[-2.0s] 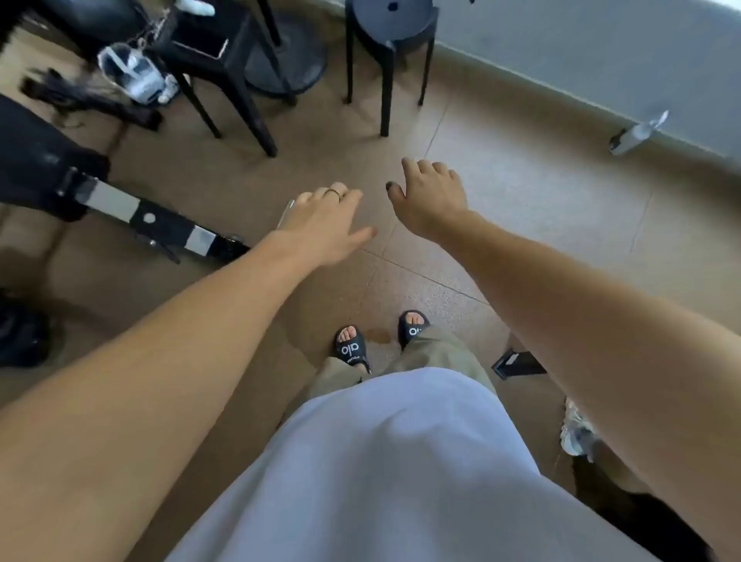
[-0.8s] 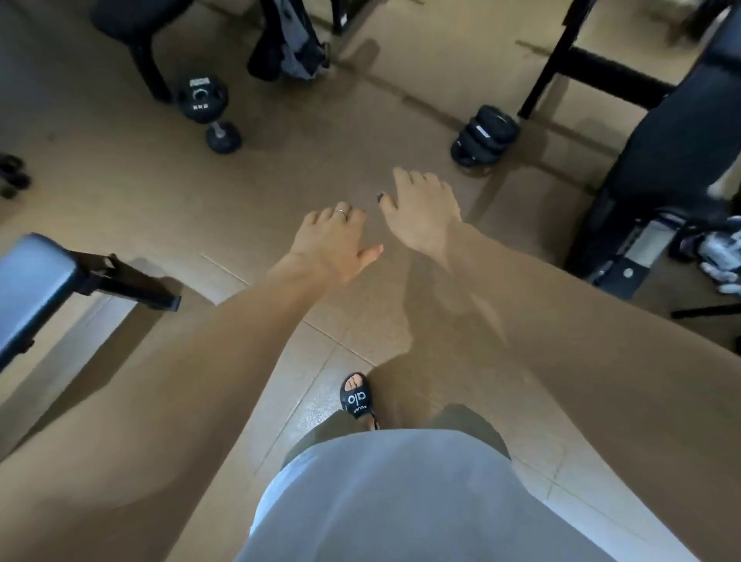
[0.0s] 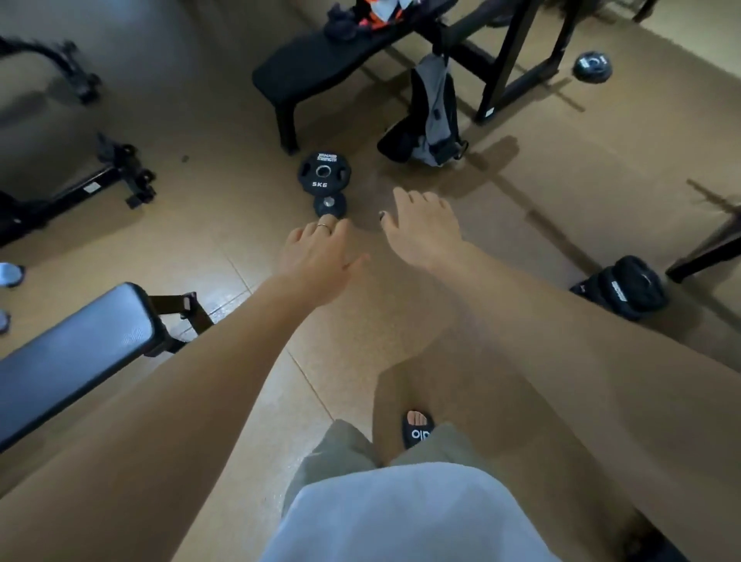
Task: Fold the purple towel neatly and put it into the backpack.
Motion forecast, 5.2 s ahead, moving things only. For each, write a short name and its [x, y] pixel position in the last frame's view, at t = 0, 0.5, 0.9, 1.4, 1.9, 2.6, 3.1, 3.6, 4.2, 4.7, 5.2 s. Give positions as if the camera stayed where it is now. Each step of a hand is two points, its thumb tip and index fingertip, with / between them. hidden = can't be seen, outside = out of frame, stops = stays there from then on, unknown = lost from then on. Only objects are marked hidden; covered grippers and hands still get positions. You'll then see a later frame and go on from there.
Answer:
purple towel: [340, 23] [340, 23] [340, 23] [340, 23] [340, 23] [337, 24] [321, 46] [310, 28] [311, 37] [307, 34] [302, 34]
left hand: [366, 255]/[347, 227] [294, 82]/[283, 72] outside outside outside [328, 30]/[328, 11] [310, 18]/[308, 23] outside [294, 23]/outside [298, 14]/[295, 17] [302, 14]/[297, 17]
right hand: [384, 212]/[398, 192] [316, 61]/[330, 56] outside outside outside [336, 31]/[343, 27] [325, 47]/[333, 34] [315, 33]/[321, 30] [312, 17]/[311, 17] [309, 16]/[310, 17] [301, 19]/[299, 20]

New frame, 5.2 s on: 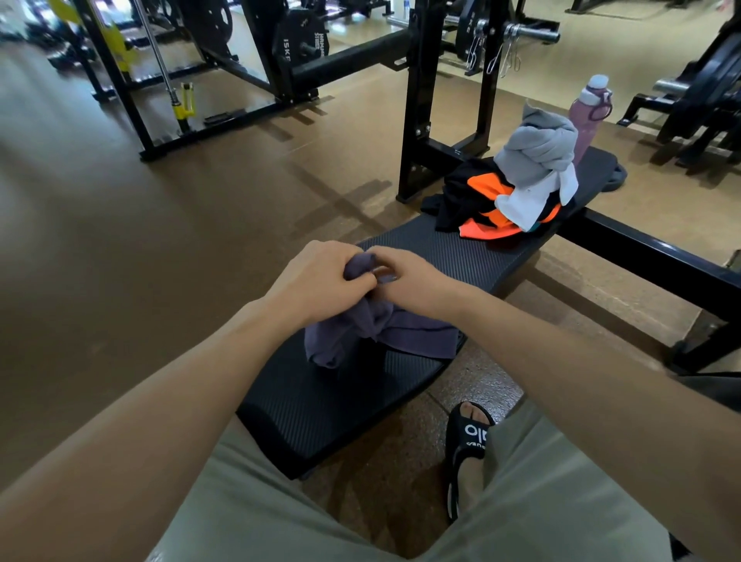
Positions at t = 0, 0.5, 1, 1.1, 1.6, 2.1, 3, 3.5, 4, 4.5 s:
purple towel: [368, 319] [366, 296] [385, 322] [383, 322] [375, 324] [382, 329] [383, 290] [396, 259] [394, 263] [387, 260]
left hand: [372, 273]/[360, 285] [286, 254]/[277, 259] [367, 259]/[357, 260] [352, 249]/[341, 253] [366, 240]/[350, 243] [388, 248]/[379, 267] [349, 251]/[342, 263] [349, 249]/[338, 256] [326, 253]/[325, 253] [330, 250]/[318, 243]
right hand: [368, 285]/[356, 279] [427, 258]/[430, 249] [384, 242]/[383, 226] [403, 242]/[401, 230] [389, 236]/[390, 237] [401, 220]/[392, 214] [441, 179]/[424, 183] [513, 206]/[500, 204] [510, 195]/[508, 195] [510, 207]/[503, 205]

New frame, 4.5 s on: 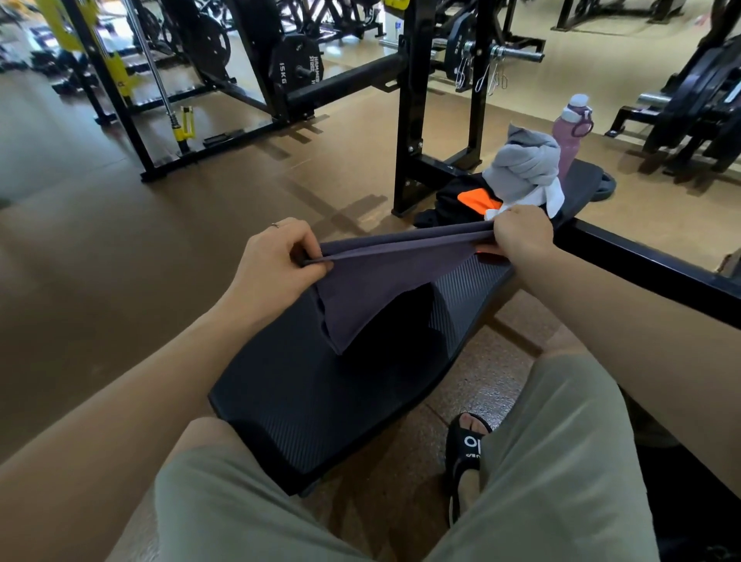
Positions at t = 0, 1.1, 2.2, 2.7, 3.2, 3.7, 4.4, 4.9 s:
purple towel: [380, 276] [356, 331] [367, 290] [366, 285] [348, 301] stops
left hand: [324, 269]/[312, 263] [356, 261]/[343, 244] [317, 307]/[318, 300] [284, 290]/[272, 295] [248, 275]/[227, 288] [246, 269]/[234, 272] [245, 269]/[243, 265] [244, 273]/[251, 268]
right hand: [496, 223]/[489, 221] [374, 268]/[365, 259] [414, 204]/[400, 202] [454, 211]/[450, 212] [462, 255]/[445, 256] [469, 235]/[465, 239] stops

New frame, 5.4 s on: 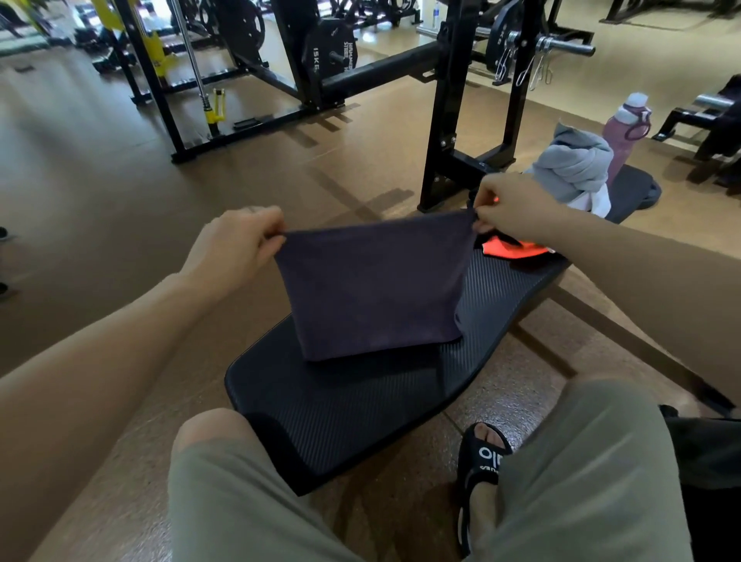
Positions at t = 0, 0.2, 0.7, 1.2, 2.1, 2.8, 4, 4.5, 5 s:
purple towel: [376, 286] [357, 237] [384, 321] [356, 258] [389, 335] [393, 339] stops
left hand: [280, 238]/[279, 237] [253, 191]/[252, 185] [350, 404]/[342, 401] [266, 249]/[258, 252] [374, 434]/[373, 423] [345, 314]/[348, 292] stops
right hand: [484, 208]/[481, 211] [473, 163]/[468, 164] [494, 333]/[493, 336] [442, 188]/[438, 190] [499, 345]/[496, 341] [438, 281]/[431, 278] [409, 246]/[408, 246] [411, 249]/[402, 247] [412, 246]/[410, 244]

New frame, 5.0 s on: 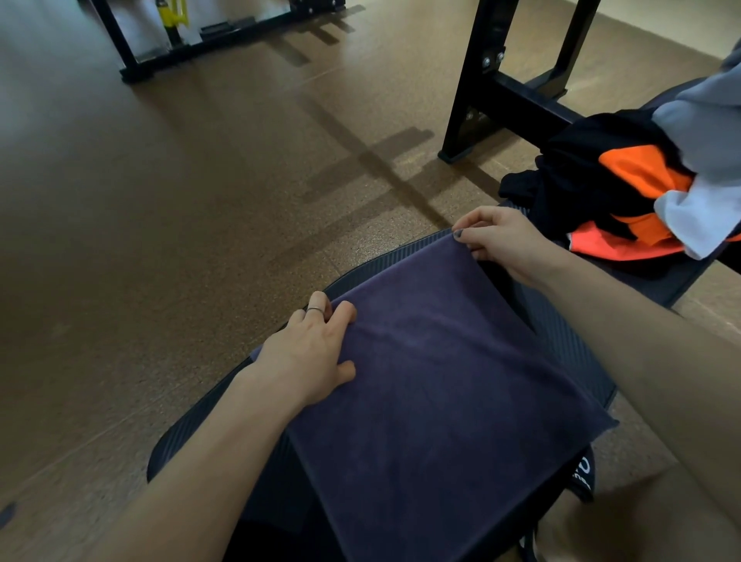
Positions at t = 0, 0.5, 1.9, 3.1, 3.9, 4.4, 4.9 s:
purple towel: [428, 394] [422, 410] [458, 416] [490, 364] [489, 365] [505, 359] [500, 362]
left hand: [353, 360]/[351, 319] [340, 359]/[337, 308] [272, 322]/[290, 319] [453, 244]/[450, 248] [450, 243]/[444, 221] [566, 478]/[514, 441] [507, 477]/[509, 451]
right hand: [457, 237]/[454, 234] [441, 259]/[435, 250] outside [610, 407]/[630, 414] [617, 407]/[636, 422] [595, 397]/[626, 405] [607, 394]/[624, 411]

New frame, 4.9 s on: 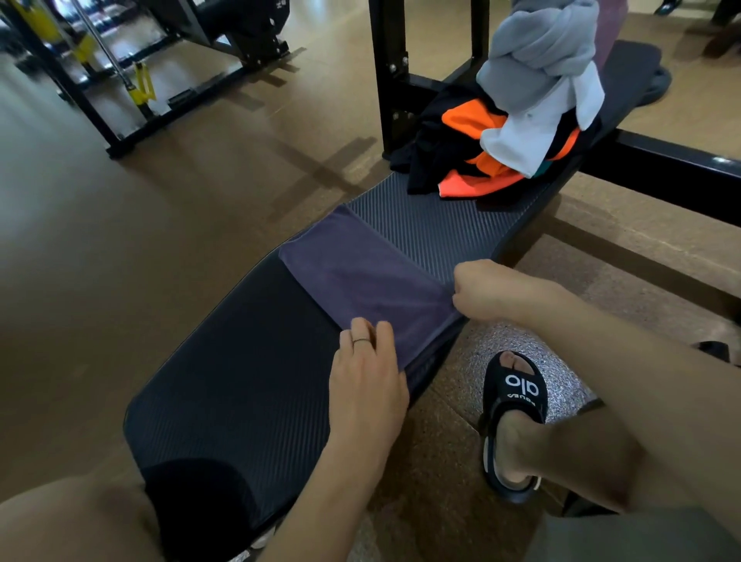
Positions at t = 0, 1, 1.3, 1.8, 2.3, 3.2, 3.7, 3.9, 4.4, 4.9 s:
purple towel: [368, 284] [359, 280] [361, 284] [365, 285] [372, 282] [364, 282] [363, 278] [362, 273] [356, 267] [364, 276]
left hand: [392, 372]/[383, 348] [399, 373]/[398, 356] [394, 384]/[399, 366] [383, 359]/[375, 353] [348, 321]/[358, 323] [332, 305]/[339, 314] [343, 326]/[345, 301] [350, 333]/[357, 314] [350, 326]/[346, 315] [328, 290]/[329, 286]
right hand: [461, 293]/[468, 300] [449, 351]/[400, 317] [447, 341]/[401, 316] [442, 313]/[433, 319] [426, 289]/[429, 290] [403, 274]/[413, 275] [422, 284]/[408, 272] [411, 311]/[397, 302] [410, 290]/[403, 283] [398, 259]/[404, 255]

